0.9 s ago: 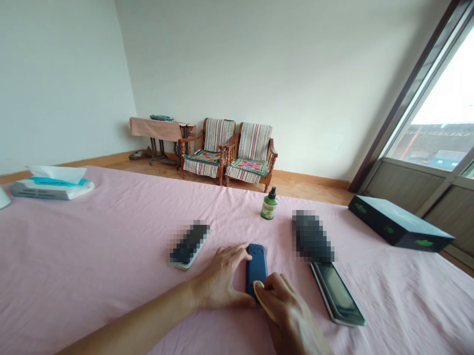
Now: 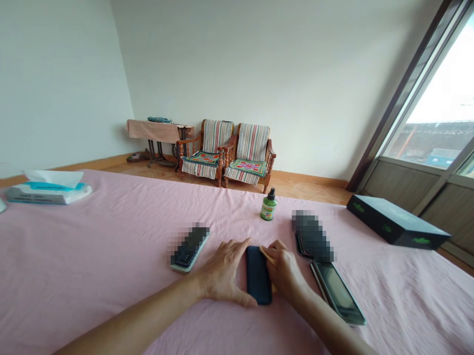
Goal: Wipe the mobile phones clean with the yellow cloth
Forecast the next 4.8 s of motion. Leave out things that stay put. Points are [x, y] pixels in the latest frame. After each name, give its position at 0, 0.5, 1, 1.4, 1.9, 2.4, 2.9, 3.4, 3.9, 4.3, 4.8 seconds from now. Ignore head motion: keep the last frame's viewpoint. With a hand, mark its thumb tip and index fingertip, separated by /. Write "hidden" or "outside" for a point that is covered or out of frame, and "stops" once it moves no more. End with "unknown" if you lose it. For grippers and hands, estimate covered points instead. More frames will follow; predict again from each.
yellow cloth: [267, 256] [265, 300] [260, 284] [254, 264] [257, 284] [264, 295] [262, 291] [256, 300] [262, 284] [264, 286] [260, 257]
left hand: [256, 308]/[254, 242] [255, 309]/[253, 237] [252, 313]/[252, 235] [253, 311]/[253, 236] [254, 311]/[258, 248] [254, 312]/[259, 250] [254, 317]/[257, 250] stops
right hand: [269, 256]/[260, 263] [270, 298]/[253, 302] [263, 280]/[254, 293] [257, 264]/[249, 274] [266, 287]/[253, 301] [276, 296]/[265, 316] [267, 287]/[251, 293] [260, 297]/[256, 321] [266, 285]/[257, 303] [264, 283]/[257, 299] [267, 261]/[256, 269]

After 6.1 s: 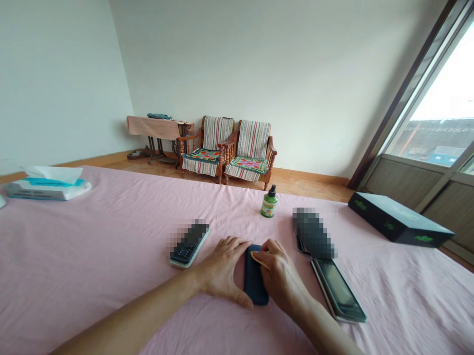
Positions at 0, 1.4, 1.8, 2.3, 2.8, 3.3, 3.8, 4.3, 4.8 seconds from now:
yellow cloth: [258, 258] [255, 281] [267, 277] [280, 266] [275, 269] [267, 273] [274, 278] [322, 280] [394, 301]
blue keypad phone: [255, 275] [255, 271] [257, 270] [254, 263] [255, 269] [256, 274] [255, 274] [255, 274] [326, 282]
left hand: [252, 309]/[257, 247] [249, 303]/[252, 234] [255, 301]/[259, 253] [262, 288]/[257, 242] [253, 266]/[251, 243] [253, 319]/[255, 241] [252, 314]/[256, 238] [254, 312]/[258, 240] [338, 329]/[313, 240]
right hand: [263, 256]/[254, 266] [264, 286]/[252, 298] [272, 286]/[254, 284] [272, 264]/[264, 265] [270, 266]/[260, 268] [270, 277]/[255, 275] [279, 283]/[264, 282] [320, 283]/[306, 278] [392, 293]/[376, 278]

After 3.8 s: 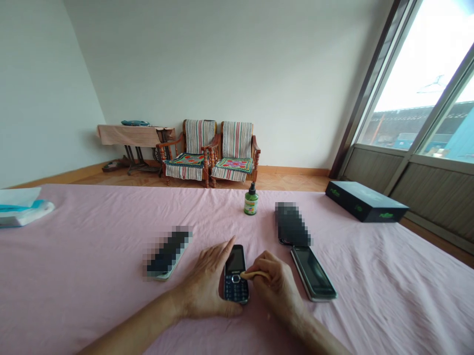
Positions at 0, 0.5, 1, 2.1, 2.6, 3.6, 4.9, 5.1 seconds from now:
yellow cloth: [254, 275] [295, 270] [358, 278] [322, 240] [311, 233] [252, 266] [248, 269] [237, 287]
blue keypad phone: [236, 275] [235, 274] [296, 269] [321, 272] stops
black keypad phone: [168, 252] [168, 252] [168, 252] [168, 252] [182, 240] [224, 266] [228, 276] [227, 275]
left hand: [236, 315]/[237, 239] [237, 313]/[239, 240] [312, 314]/[288, 233] [336, 315]/[310, 235] [195, 243]/[188, 216] [229, 267]/[227, 240] [221, 313]/[225, 235] [223, 312]/[224, 234]
right hand: [259, 280]/[244, 282] [293, 273]/[280, 270] [355, 271]/[344, 259] [322, 243]/[312, 236] [309, 237]/[300, 232] [258, 271]/[241, 266] [252, 273]/[236, 269] [240, 285]/[227, 294]

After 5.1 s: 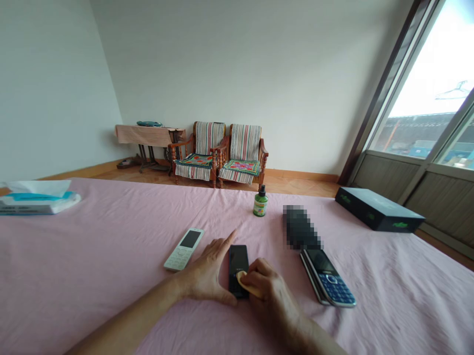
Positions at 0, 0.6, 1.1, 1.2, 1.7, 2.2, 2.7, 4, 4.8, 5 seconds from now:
yellow cloth: [247, 283] [247, 277] [239, 274] [241, 281] [260, 283] [258, 281] [263, 278] [300, 261] [281, 212] [292, 222]
blue keypad phone: [330, 277] [330, 277] [330, 277] [330, 277] [330, 277] [330, 277] [330, 277] [293, 265] [277, 225] [275, 219]
silver-edged smartphone: [317, 281] [317, 281] [317, 281] [317, 281] [317, 281] [317, 281] [317, 281] [298, 290] [278, 241] [276, 234]
green spray bottle: [260, 202] [260, 202] [260, 202] [260, 202] [260, 202] [255, 199] [236, 198] stops
left hand: [234, 305]/[236, 232] [235, 305]/[237, 232] [232, 303]/[236, 232] [231, 303]/[236, 231] [255, 215]/[252, 204] [255, 197]/[252, 194] [242, 201]/[231, 185] [290, 246]/[302, 255] unknown
right hand: [250, 281]/[239, 289] [249, 273]/[244, 287] [242, 275]/[236, 287] [246, 284]/[240, 297] [260, 279]/[253, 286] [259, 274]/[255, 286] [267, 277]/[256, 279] [287, 258]/[281, 261] [275, 210]/[273, 210] [287, 220]/[283, 219]

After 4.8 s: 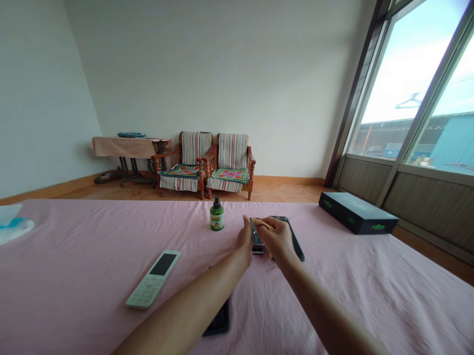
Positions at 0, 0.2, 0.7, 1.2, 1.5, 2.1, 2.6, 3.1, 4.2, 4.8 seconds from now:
yellow cloth: [263, 226] [273, 237] [282, 247] [229, 306] [229, 317] [229, 299] [236, 277] [258, 288] [228, 277] [234, 277]
black keypad phone: [218, 316] [218, 316] [218, 316] [216, 302] [226, 300] [223, 304] [227, 303] [230, 303] [226, 308] [229, 305]
silver-edged smartphone: [262, 257] [260, 249] stops
right hand: [256, 224]/[255, 224] [267, 235]/[264, 234] [275, 244]/[273, 243] [237, 310]/[220, 312] [234, 325]/[224, 333] [235, 293]/[227, 306] [233, 278]/[227, 290] [258, 286]/[243, 283] [231, 276]/[224, 289] [234, 276]/[224, 287]

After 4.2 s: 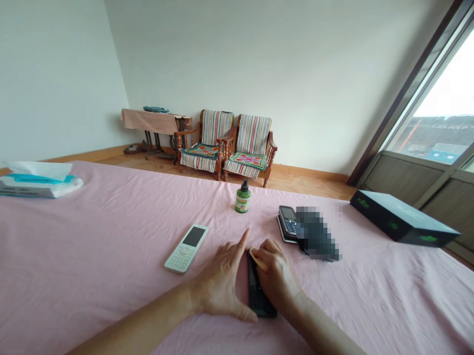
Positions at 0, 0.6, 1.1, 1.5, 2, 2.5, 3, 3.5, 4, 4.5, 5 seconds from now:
yellow cloth: [256, 257] [263, 259] [253, 261] [260, 261] [271, 290] [274, 284] [271, 291] [273, 291] [262, 288] [266, 289] [269, 302]
left hand: [256, 322]/[247, 228] [256, 321]/[247, 230] [256, 320]/[251, 235] [257, 323]/[257, 251] [256, 321]/[258, 255] [257, 322]/[258, 255] [259, 321]/[258, 264] stops
right hand: [260, 257]/[253, 268] [262, 258]/[253, 266] [260, 258]/[251, 267] [263, 260]/[255, 268] [272, 288]/[267, 303] [273, 285]/[271, 302] [272, 289]/[266, 307] [272, 287]/[268, 306] [268, 286]/[263, 307] [272, 292]/[266, 309] [273, 299]/[262, 316]

